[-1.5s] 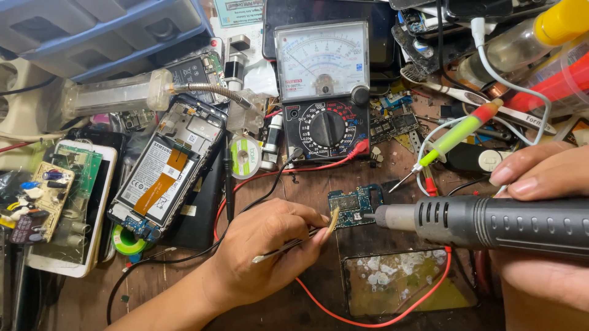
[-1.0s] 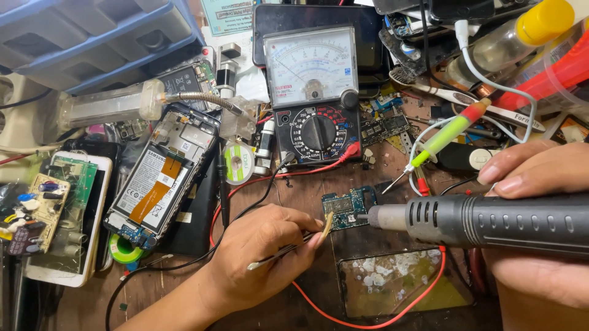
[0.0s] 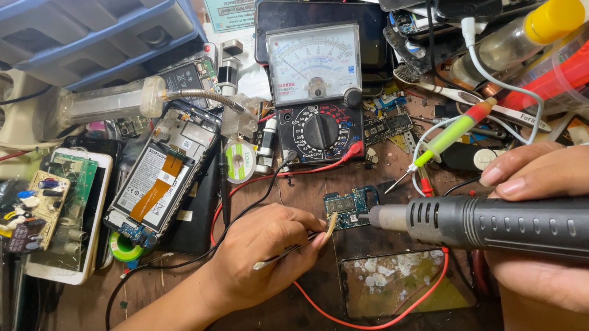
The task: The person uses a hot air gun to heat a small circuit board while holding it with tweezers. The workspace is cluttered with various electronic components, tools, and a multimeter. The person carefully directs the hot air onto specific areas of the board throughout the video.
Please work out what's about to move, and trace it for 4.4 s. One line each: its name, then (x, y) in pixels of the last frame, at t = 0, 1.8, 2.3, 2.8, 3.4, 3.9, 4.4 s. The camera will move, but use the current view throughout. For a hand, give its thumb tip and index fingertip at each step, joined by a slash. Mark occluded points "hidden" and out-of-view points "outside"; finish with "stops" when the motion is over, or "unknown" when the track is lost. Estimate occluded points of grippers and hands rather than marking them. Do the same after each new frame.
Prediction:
black and grey hot air gun: (480, 222) hidden hidden (561, 214) stops

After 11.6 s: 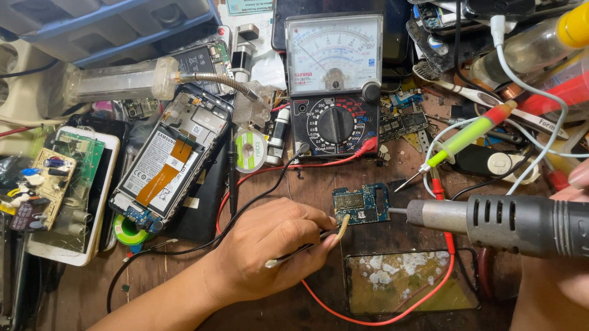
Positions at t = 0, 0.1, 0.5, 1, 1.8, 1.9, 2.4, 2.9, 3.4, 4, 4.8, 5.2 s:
black and grey hot air gun: hidden hidden hidden (515, 233) (519, 231) (519, 231) (521, 231) (521, 230) (522, 230) (523, 231) (505, 228) (530, 192)
metal tweezers: (300, 249) (301, 249) (298, 249) (302, 250) (303, 248) (303, 247) (298, 247) (302, 246) (302, 246) (301, 246) (286, 240) (259, 239)
left hand: (333, 239)/(315, 241) (334, 241)/(316, 242) (332, 239)/(315, 240) (333, 238)/(319, 240) (333, 237)/(318, 239) (334, 237)/(318, 239) (331, 235)/(316, 237) (333, 236)/(319, 236) (333, 235)/(318, 237) (333, 236)/(318, 237) (325, 235)/(303, 234) (297, 234)/(276, 223)

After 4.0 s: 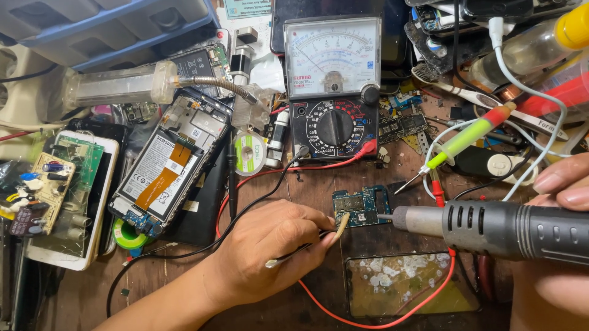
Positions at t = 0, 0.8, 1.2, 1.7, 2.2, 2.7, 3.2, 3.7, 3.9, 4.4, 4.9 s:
black and grey hot air gun: (523, 232) (505, 229) (529, 193) (508, 208) (503, 199) (510, 211) (508, 210) (503, 213) (503, 215) (500, 209) (501, 209)
metal tweezers: (300, 248) (285, 243) (257, 242) (253, 203) (280, 258) (283, 243) (292, 255) (292, 248) (293, 248) stops
left hand: (333, 238)/(317, 240) (324, 237)/(303, 236) (296, 237)/(275, 226) (279, 201)/(271, 194) (307, 246)/(315, 249) (309, 237)/(308, 235) (322, 253)/(308, 251) (325, 244)/(311, 244) (325, 242)/(311, 244) stops
right hand: (518, 174)/(543, 192) (521, 197)/(545, 202) outside/(558, 153) outside outside/(511, 173) outside/(513, 183) outside/(504, 183) outside/(508, 182) outside/(499, 187) outside/(501, 183) outside/(496, 181)

